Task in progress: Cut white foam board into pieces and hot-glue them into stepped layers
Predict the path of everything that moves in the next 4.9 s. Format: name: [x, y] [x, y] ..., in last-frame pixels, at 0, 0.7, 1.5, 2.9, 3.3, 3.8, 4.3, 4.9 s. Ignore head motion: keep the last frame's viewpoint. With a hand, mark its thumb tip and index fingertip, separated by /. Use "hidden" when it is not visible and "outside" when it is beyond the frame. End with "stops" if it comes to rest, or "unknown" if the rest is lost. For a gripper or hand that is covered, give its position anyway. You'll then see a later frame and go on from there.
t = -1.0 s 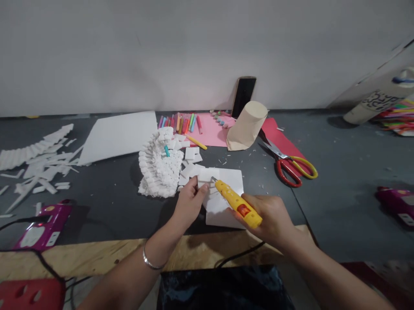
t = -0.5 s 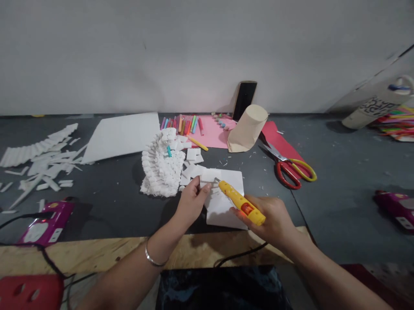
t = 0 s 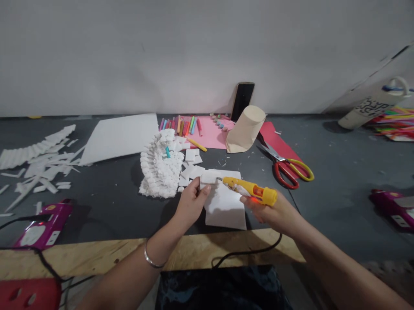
yellow hot glue gun: [249, 190] [244, 194] [243, 198] [253, 176] stops
stepped white foam stack: [210, 189] [210, 190] [210, 189] [215, 201] [215, 203] [213, 196] stops
small white foam rectangle: hidden hidden hidden hidden [194, 173] [224, 166] [228, 164] [228, 167]
left hand: [210, 185]/[212, 182] [210, 185]/[212, 184] [210, 183]/[212, 181] [220, 193]/[221, 190] [220, 194]/[222, 191] [216, 187]/[218, 183] stops
right hand: [240, 198]/[256, 212] [235, 200]/[252, 208] [235, 208]/[249, 211] unknown

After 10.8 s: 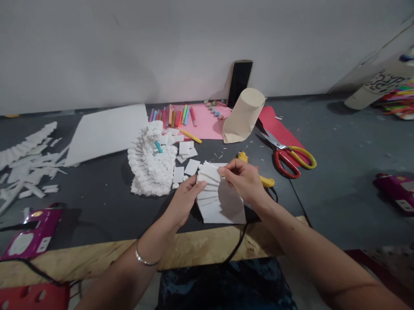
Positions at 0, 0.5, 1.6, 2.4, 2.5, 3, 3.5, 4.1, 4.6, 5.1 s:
right hand: [219, 169]/[227, 174] [220, 166]/[228, 173] [218, 168]/[226, 174] [219, 168]/[226, 173] [218, 168]/[226, 173] [219, 168]/[227, 174] [218, 170]/[225, 174] [222, 164]/[221, 167] [216, 170]/[220, 173] [217, 170]/[223, 173]

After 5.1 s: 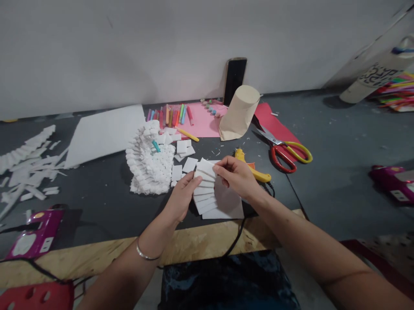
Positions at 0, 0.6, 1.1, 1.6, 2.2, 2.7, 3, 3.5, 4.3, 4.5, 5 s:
yellow hot glue gun: [248, 166] [248, 166] [243, 166] [248, 168] [254, 178] [243, 193] [238, 192] [235, 192] [234, 192] [234, 192] [237, 194]
left hand: [204, 177]/[207, 173] [203, 176]/[205, 172] [203, 175]/[203, 175] [202, 175]/[202, 173] [202, 175]/[202, 172] [202, 178]/[203, 179] stops
right hand: [213, 166]/[219, 170] [219, 161]/[216, 162] [251, 177]/[246, 164] [242, 179]/[242, 181] [240, 184]/[240, 192] [231, 200]/[239, 208] [228, 197]/[240, 207] stops

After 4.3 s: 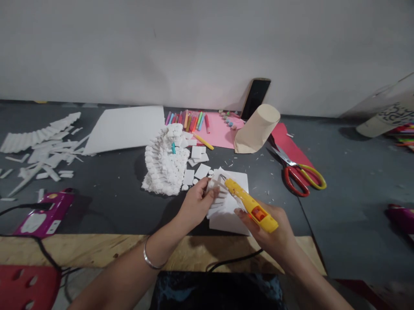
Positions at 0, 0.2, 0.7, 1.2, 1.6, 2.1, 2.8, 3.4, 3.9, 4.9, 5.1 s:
right hand: [240, 209]/[254, 224] [240, 209]/[252, 223] [241, 211]/[253, 224] [237, 209]/[250, 221] [244, 214]/[256, 226] [245, 215]/[254, 223] [246, 218]/[253, 224] [240, 212]/[251, 221] [239, 212]/[249, 221] [247, 215]/[257, 225] [240, 214]/[251, 223]

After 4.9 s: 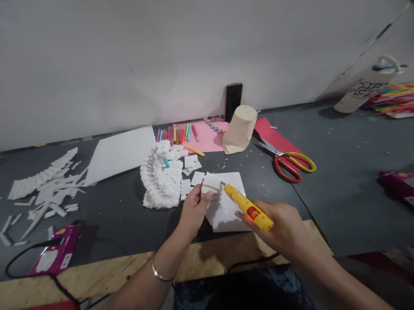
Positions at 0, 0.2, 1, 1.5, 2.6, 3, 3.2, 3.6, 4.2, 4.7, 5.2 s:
yellow hot glue gun: [248, 207] [241, 208] [252, 207] [244, 206] [247, 210] [242, 206] [240, 206] [252, 204] [248, 206] [256, 203] [249, 197]
right hand: [240, 213]/[253, 221] [234, 213]/[249, 219] [242, 213]/[255, 225] [233, 212]/[250, 222] [240, 215]/[255, 224] [234, 212]/[249, 218] [232, 212]/[246, 219] [241, 210]/[260, 226] [237, 212]/[254, 224] [246, 211]/[262, 223] [240, 205]/[256, 218]

